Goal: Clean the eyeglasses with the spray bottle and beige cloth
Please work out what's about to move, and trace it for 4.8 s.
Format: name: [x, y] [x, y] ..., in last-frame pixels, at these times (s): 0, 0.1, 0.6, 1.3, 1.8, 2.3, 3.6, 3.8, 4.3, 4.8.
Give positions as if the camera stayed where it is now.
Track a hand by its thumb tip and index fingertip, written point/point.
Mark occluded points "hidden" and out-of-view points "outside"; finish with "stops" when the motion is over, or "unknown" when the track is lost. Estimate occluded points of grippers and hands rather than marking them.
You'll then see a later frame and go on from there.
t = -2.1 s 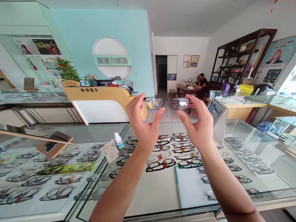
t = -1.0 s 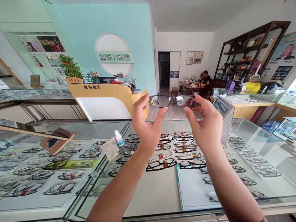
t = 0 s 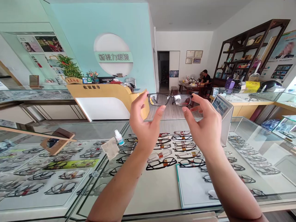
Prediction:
right hand: [184, 108]/[188, 96] [184, 108]/[187, 94] [183, 109]/[184, 92] [183, 109]/[186, 92] [182, 109]/[187, 92] [182, 108]/[187, 93] [183, 109]/[187, 92] [183, 110]/[186, 91] stops

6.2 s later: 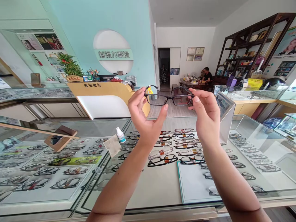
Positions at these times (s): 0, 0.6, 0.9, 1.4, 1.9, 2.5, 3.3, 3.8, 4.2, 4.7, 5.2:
black-framed eyeglasses with yellow tag: [169, 98] [171, 99] [171, 99] [170, 100] [173, 103] [177, 107] [179, 109] [173, 100] [171, 103] [182, 117] [172, 134]
left hand: [169, 109]/[144, 93] [168, 109]/[148, 92] [169, 111]/[149, 92] [169, 108]/[149, 92] [174, 110]/[154, 92] [179, 113]/[163, 95] [181, 115]/[164, 98] [177, 106]/[176, 111] [170, 104]/[169, 107] [178, 120]/[177, 120] [174, 138]/[173, 139]
right hand: [194, 97]/[192, 95] [195, 98]/[193, 98] [196, 99]/[193, 97] [194, 100]/[188, 96] [184, 104]/[181, 102] [181, 108]/[178, 110] [182, 110]/[180, 114] [178, 108]/[174, 106] [182, 111]/[184, 120] [198, 118]/[209, 129] [197, 117]/[209, 127]

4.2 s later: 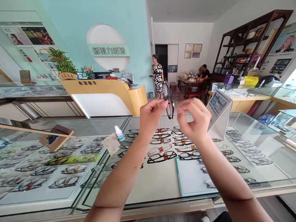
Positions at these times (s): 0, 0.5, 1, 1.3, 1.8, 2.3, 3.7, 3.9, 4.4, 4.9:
black-framed eyeglasses with yellow tag: [169, 100] [180, 114] [171, 132] [165, 143] [162, 143] [156, 136] [153, 129] [154, 129] [168, 158] [166, 156]
left hand: [169, 102]/[167, 104] [176, 117]/[175, 117] [172, 135]/[171, 136] [164, 149]/[161, 148] [162, 144]/[158, 144] [156, 136]/[152, 137] [152, 129]/[149, 131] [153, 130]/[150, 132] [164, 162]/[164, 164] [162, 163]/[162, 165]
right hand: [181, 108]/[182, 117] [196, 115]/[206, 126] [195, 114]/[206, 124] [192, 115]/[203, 124] [191, 120]/[196, 129] [191, 120]/[195, 129] [190, 121]/[194, 129] stops

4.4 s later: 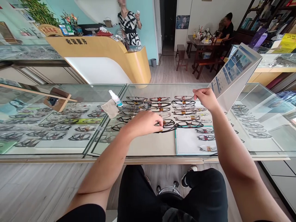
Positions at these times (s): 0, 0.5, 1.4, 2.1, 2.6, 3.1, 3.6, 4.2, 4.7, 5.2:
black-framed eyeglasses with yellow tag: [164, 125] [163, 124] [164, 119] [168, 94] [169, 95] [169, 95] [170, 94] [173, 97] [174, 97] [167, 91]
left hand: [160, 128]/[160, 130] [158, 129]/[159, 131] [161, 120]/[160, 119] [169, 95]/[164, 100] [170, 100]/[166, 98] [169, 98]/[167, 98] [168, 98]/[168, 97] [172, 101]/[171, 100] [173, 102]/[172, 100] [168, 96]/[166, 96]
right hand: [192, 90]/[195, 100] [190, 92]/[193, 101] [188, 91]/[192, 101] [170, 101]/[171, 103] [169, 101]/[172, 105] [171, 101]/[174, 105] [192, 88]/[190, 89] [175, 97]/[186, 83] [179, 99]/[188, 81] [184, 100]/[187, 80]

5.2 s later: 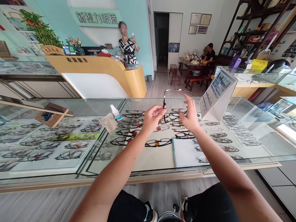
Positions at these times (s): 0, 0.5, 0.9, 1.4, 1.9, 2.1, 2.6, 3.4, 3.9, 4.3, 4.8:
black-framed eyeglasses with yellow tag: [166, 105] [162, 102] [170, 109] [172, 108] [174, 107] [174, 106] [175, 106] [176, 107] [174, 109] [173, 109] [170, 112]
small white spray bottle with blue label: [116, 113] [116, 113] [116, 113] [116, 113] [116, 113] [113, 111] [114, 103] [156, 106] [154, 110] stops
left hand: [167, 109]/[165, 109] [164, 108]/[161, 108] [172, 117]/[168, 114] [158, 107]/[155, 106] [130, 108]/[123, 107] [130, 109]/[123, 109] [129, 104]/[121, 97] [159, 105]/[157, 99] [146, 96]/[157, 110] [149, 97]/[157, 109] [159, 105]/[159, 112]
right hand: [181, 113]/[183, 95] [177, 113]/[177, 103] [168, 120]/[166, 116] [170, 117]/[167, 113] [172, 116]/[169, 113] [172, 116]/[169, 113] [172, 115]/[169, 112] [173, 113]/[171, 111] [172, 115]/[168, 115] [172, 115]/[168, 115] [170, 117]/[166, 119]

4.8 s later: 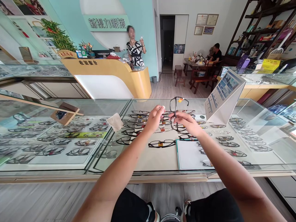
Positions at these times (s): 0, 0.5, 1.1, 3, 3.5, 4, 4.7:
black-framed eyeglasses with yellow tag: [175, 113] [172, 115] [179, 108] [180, 110] [178, 110] stops
small white spray bottle with blue label: [160, 112] [162, 113] [166, 115] [123, 113] [123, 113] [123, 113] hidden
beige cleaning cloth: [115, 122] [115, 122] [115, 122] [115, 122] [114, 127] [102, 124] [135, 121]
left hand: [164, 106]/[164, 112] [165, 107]/[165, 113] [168, 110]/[166, 116] unknown
right hand: [174, 118]/[170, 120] [172, 121]/[168, 122] [178, 112]/[173, 112] [178, 113]/[175, 114] [178, 114]/[174, 115] stops

